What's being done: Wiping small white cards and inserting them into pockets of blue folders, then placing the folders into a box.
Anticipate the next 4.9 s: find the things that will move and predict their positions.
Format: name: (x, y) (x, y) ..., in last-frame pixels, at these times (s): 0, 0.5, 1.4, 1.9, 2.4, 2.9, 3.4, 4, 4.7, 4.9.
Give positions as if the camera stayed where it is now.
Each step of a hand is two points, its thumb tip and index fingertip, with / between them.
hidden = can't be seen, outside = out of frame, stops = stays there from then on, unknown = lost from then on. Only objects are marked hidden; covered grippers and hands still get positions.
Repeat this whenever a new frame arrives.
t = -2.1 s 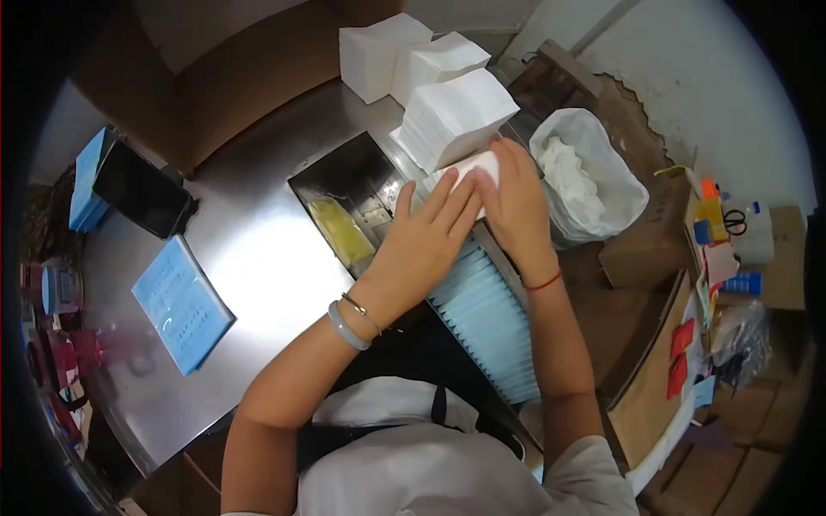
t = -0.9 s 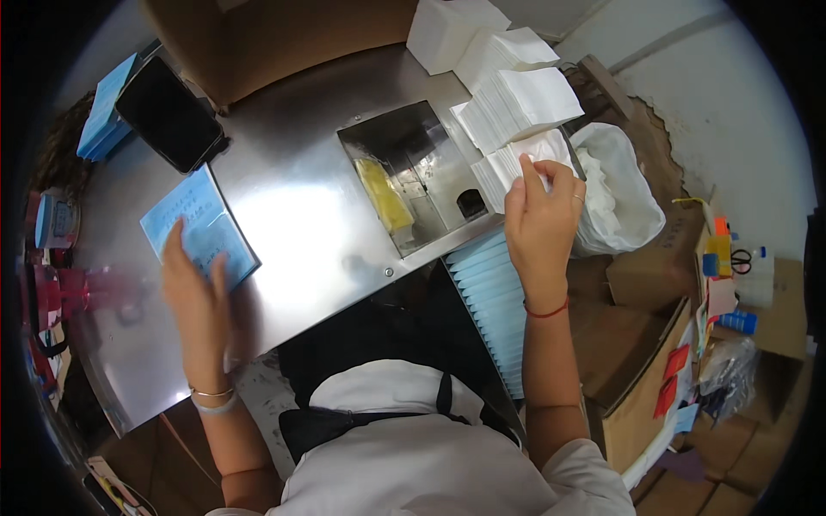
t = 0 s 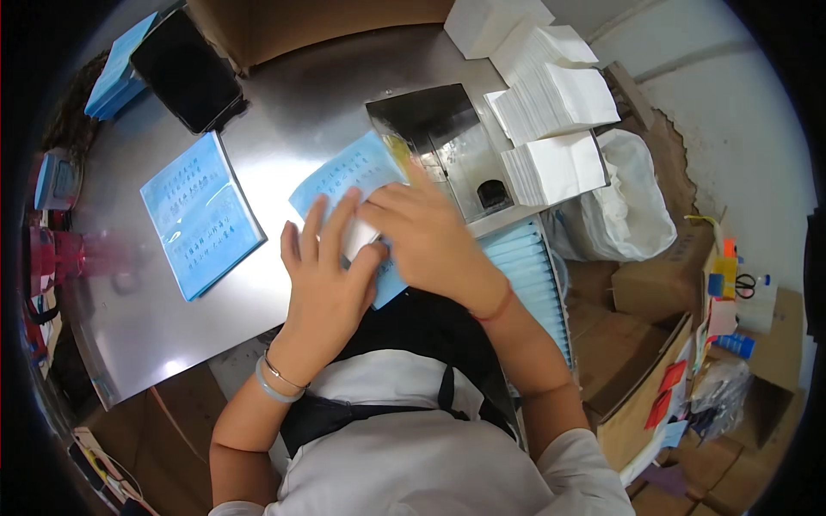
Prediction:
black smartphone on a stand: (185, 71) (185, 71) (185, 71) (185, 71) (185, 71) (185, 71) (185, 71) (185, 71) (118, 135) (117, 140)
blue plastic sleeve: (365, 218) (387, 214) (400, 225) (432, 171) (432, 171) hidden hidden hidden hidden hidden
blue plastic sleeve: (201, 215) (201, 215) (201, 215) (198, 216) (372, 222) (368, 221) (396, 220) (416, 159) (476, 193) hidden
folded white tissue: hidden (541, 174) (388, 260) hidden hidden hidden hidden hidden hidden hidden
folded white tissue: hidden hidden hidden hidden (555, 167) (375, 225) hidden hidden hidden hidden
left hand: (367, 269)/(371, 246) (392, 250)/(367, 199) (346, 253)/(365, 199) (292, 254)/(248, 199) (370, 253)/(365, 235) (363, 265)/(376, 245) (395, 242)/(365, 204) (373, 237)/(372, 161) (124, 166)/(106, 155) (224, 245)/(215, 204)
right hand: (389, 228)/(377, 210) (542, 184)/(551, 162) (403, 276)/(381, 255) (522, 172)/(534, 156) (549, 179)/(557, 149) (410, 223)/(398, 197) (536, 190)/(542, 159) (423, 163)/(429, 157) (513, 189)/(528, 170) (518, 186)/(529, 168)

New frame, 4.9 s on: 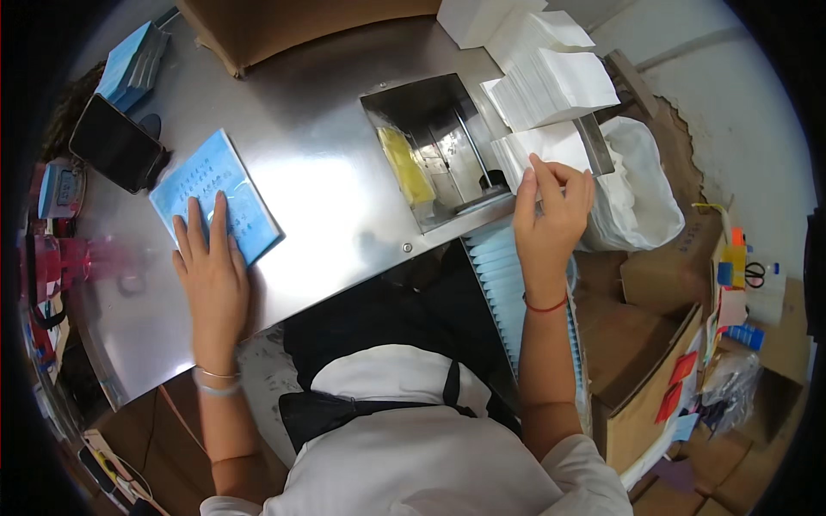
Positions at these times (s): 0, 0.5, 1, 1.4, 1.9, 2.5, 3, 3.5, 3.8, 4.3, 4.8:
blue plastic sleeve: (216, 206) (349, 208) (371, 207) (387, 201) (384, 203) (473, 185) (473, 185) hidden hidden hidden hidden
blue plastic sleeve: hidden (214, 216) (214, 216) (214, 216) (214, 216) (222, 200) (377, 205) (378, 211) (382, 202) (400, 201) (412, 151)
folded white tissue: hidden (548, 156) (362, 224) hidden hidden hidden hidden hidden hidden hidden hidden
folded white tissue: hidden hidden hidden (529, 165) (382, 225) hidden hidden hidden hidden hidden hidden
folded white tissue: hidden hidden hidden hidden hidden hidden (523, 165) (382, 200) (368, 172) (406, 237) hidden
left hand: (226, 242)/(217, 201) (351, 240)/(338, 227) (374, 266)/(381, 237) (400, 223)/(391, 172) (352, 232)/(353, 180) (271, 235)/(218, 190) (406, 255)/(382, 226) (347, 245)/(346, 217) (361, 256)/(372, 215) (396, 249)/(398, 209) (420, 258)/(448, 215)
right hand: (523, 174)/(534, 155) (547, 176)/(558, 142) (391, 229)/(365, 211) (523, 175)/(530, 153) (393, 238)/(378, 210) (515, 171)/(529, 156) (520, 184)/(524, 157) (394, 209)/(384, 184) (511, 172)/(516, 153) (575, 174)/(579, 139) (424, 166)/(418, 159)

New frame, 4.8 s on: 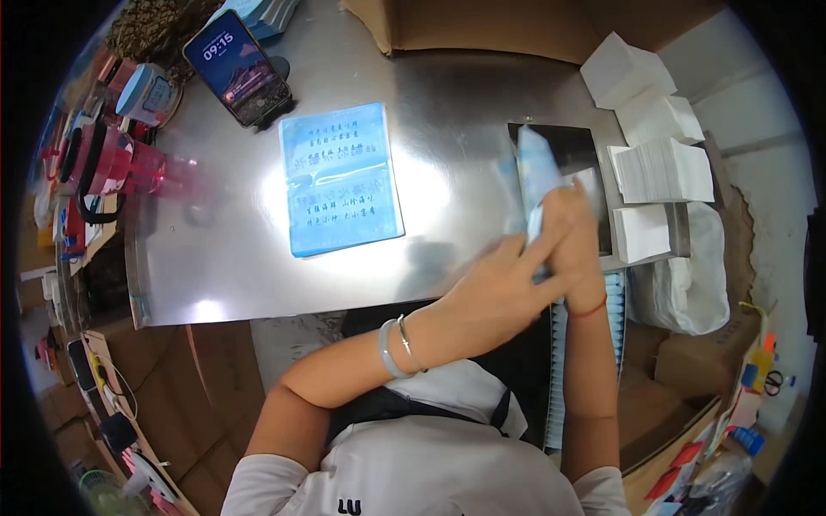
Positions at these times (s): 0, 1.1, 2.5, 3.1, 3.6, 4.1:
blue plastic sleeve: (339, 179) (505, 236) (508, 232) (599, 238) (599, 238) hidden
blue plastic sleeve: hidden (351, 174) (351, 174) (351, 174) (326, 174) (504, 230)
folded white tissue: hidden (635, 229) (488, 286) hidden hidden hidden
left hand: (520, 285)/(559, 255) (492, 277)/(493, 244) (465, 257)/(503, 205) outside/(557, 439) (323, 219)/(314, 199) (494, 266)/(489, 243)
right hand: (541, 203)/(537, 195) (644, 246)/(647, 216) (514, 256)/(506, 235) (610, 247)/(622, 228) (667, 158)/(677, 154) (679, 175)/(678, 169)

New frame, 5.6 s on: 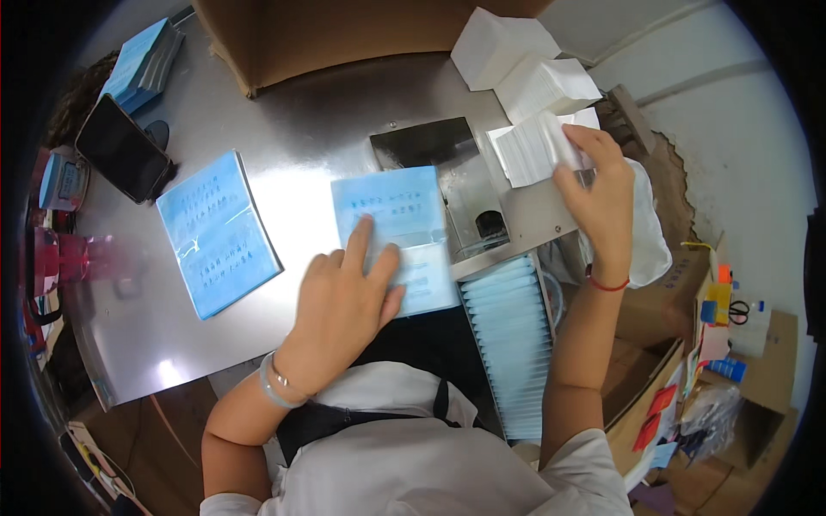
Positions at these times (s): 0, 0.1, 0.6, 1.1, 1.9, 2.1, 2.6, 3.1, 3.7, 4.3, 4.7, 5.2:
tall stack of white tissues: (538, 148) (538, 148) (538, 148) (538, 148) (524, 189) stops
blue plastic sleeve: (394, 244) (391, 247) (391, 250) (420, 200) (471, 245) hidden hidden hidden hidden hidden hidden hidden
blue plastic sleeve: (218, 235) (218, 235) (218, 235) (218, 235) (386, 253) (376, 256) (365, 246) (391, 255) (428, 207) (428, 207) hidden hidden
blue plastic sleeve: hidden hidden hidden hidden (217, 240) (217, 240) (217, 240) (217, 240) (219, 232) (383, 260) (362, 250) (380, 258)
folded white tissue: (565, 144) (541, 140) (540, 160) hidden hidden hidden hidden hidden hidden hidden hidden hidden
folded white tissue: hidden hidden hidden hidden (554, 186) (383, 282) (343, 201) (404, 289) hidden hidden hidden hidden
folded white tissue: hidden hidden hidden hidden hidden hidden (535, 181) (504, 246) hidden hidden hidden hidden
folded white tissue: hidden hidden hidden hidden hidden hidden hidden hidden hidden (518, 242) (368, 241) (390, 297)
left hand: (387, 290)/(376, 253) (377, 278)/(379, 246) (375, 277)/(376, 238) (380, 300)/(397, 257) (385, 284)/(380, 263) (352, 281)/(348, 255) (375, 286)/(371, 238) (368, 298)/(379, 249) (247, 253)/(220, 233) (373, 299)/(369, 261) (372, 297)/(371, 278) (381, 320)/(358, 270)
right hand: (561, 153)/(565, 132) (537, 141)/(545, 126) (529, 190)/(525, 162) (449, 188)/(452, 193) (552, 202)/(557, 171) (385, 299)/(367, 281) (534, 193)/(542, 178) (508, 255)/(510, 223) (507, 205)/(514, 186) (509, 256)/(502, 222) (445, 242)/(436, 215) (548, 216)/(549, 186)

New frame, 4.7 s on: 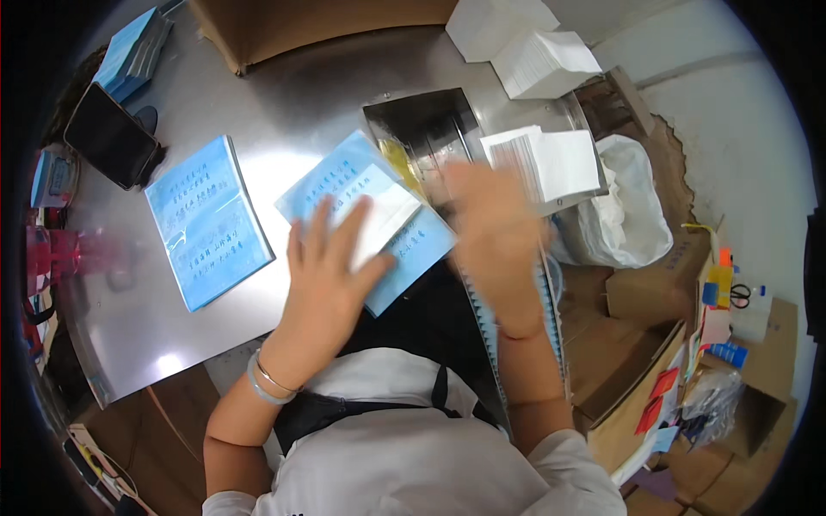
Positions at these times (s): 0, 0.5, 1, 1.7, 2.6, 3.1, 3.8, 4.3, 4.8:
blue plastic sleeve: (366, 222) (385, 232) (421, 176) (484, 190) hidden hidden hidden hidden hidden
blue plastic sleeve: (208, 222) (208, 222) (208, 222) (403, 237) (394, 217) (419, 166) (479, 189) hidden hidden
blue plastic sleeve: hidden hidden hidden (212, 217) (212, 217) (212, 217) (398, 237) (370, 221) (387, 229)
folded white tissue: (373, 213) (395, 273) hidden hidden hidden hidden hidden hidden hidden
folded white tissue: hidden hidden hidden (561, 169) (394, 257) hidden hidden hidden hidden
folded white tissue: hidden hidden hidden hidden hidden hidden (555, 172) (344, 186) (401, 266)
left hand: (376, 273)/(375, 251) (384, 296)/(361, 244) (406, 283)/(421, 243) (394, 274)/(391, 251) (392, 266)/(374, 220) (412, 276)/(444, 241) (398, 280)/(395, 244) (366, 261)/(355, 228) (372, 276)/(368, 236)
right hand: (455, 213)/(446, 184) (561, 192)/(563, 161) (428, 190)/(428, 180) (545, 194)/(547, 162) (562, 184)/(558, 158) (433, 177)/(433, 172) (542, 202)/(542, 169) (497, 200)/(492, 173) (499, 226)/(496, 198)

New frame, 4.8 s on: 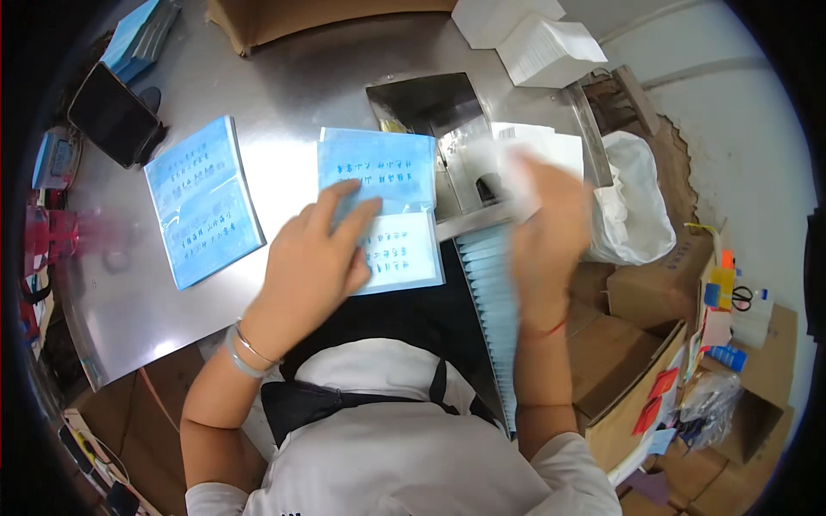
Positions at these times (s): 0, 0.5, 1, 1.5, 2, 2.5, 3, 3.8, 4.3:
blue plastic sleeve: (379, 212) (427, 154) (468, 162) hidden hidden hidden hidden hidden hidden
blue plastic sleeve: hidden (357, 227) (375, 197) (373, 212) (369, 192) (396, 199) (440, 162) (440, 162) hidden
blue plastic sleeve: (203, 201) (203, 201) (203, 201) (203, 201) (203, 201) (203, 201) (209, 192) (382, 206) (375, 198)
folded white tissue: hidden hidden (534, 171) (386, 222) (346, 139) (421, 222) hidden hidden hidden
folded white tissue: hidden hidden hidden hidden (542, 147) (376, 270) hidden hidden hidden
folded white tissue: hidden hidden hidden hidden hidden hidden hidden (372, 236) (376, 200)
left hand: (363, 259)/(360, 218) (353, 247)/(363, 196) (361, 234)/(358, 196) (347, 248)/(337, 218) (369, 235)/(363, 184) (347, 236)/(372, 191) (250, 215)/(221, 200) (333, 241)/(326, 199) (350, 245)/(338, 187)
right hand: (493, 208)/(489, 178) (454, 143)/(457, 132) (528, 181)/(534, 156) (384, 245)/(365, 225) (518, 171)/(525, 153) (433, 247)/(413, 223) (484, 161)/(488, 145) (381, 263)/(359, 244) (389, 223)/(352, 200)

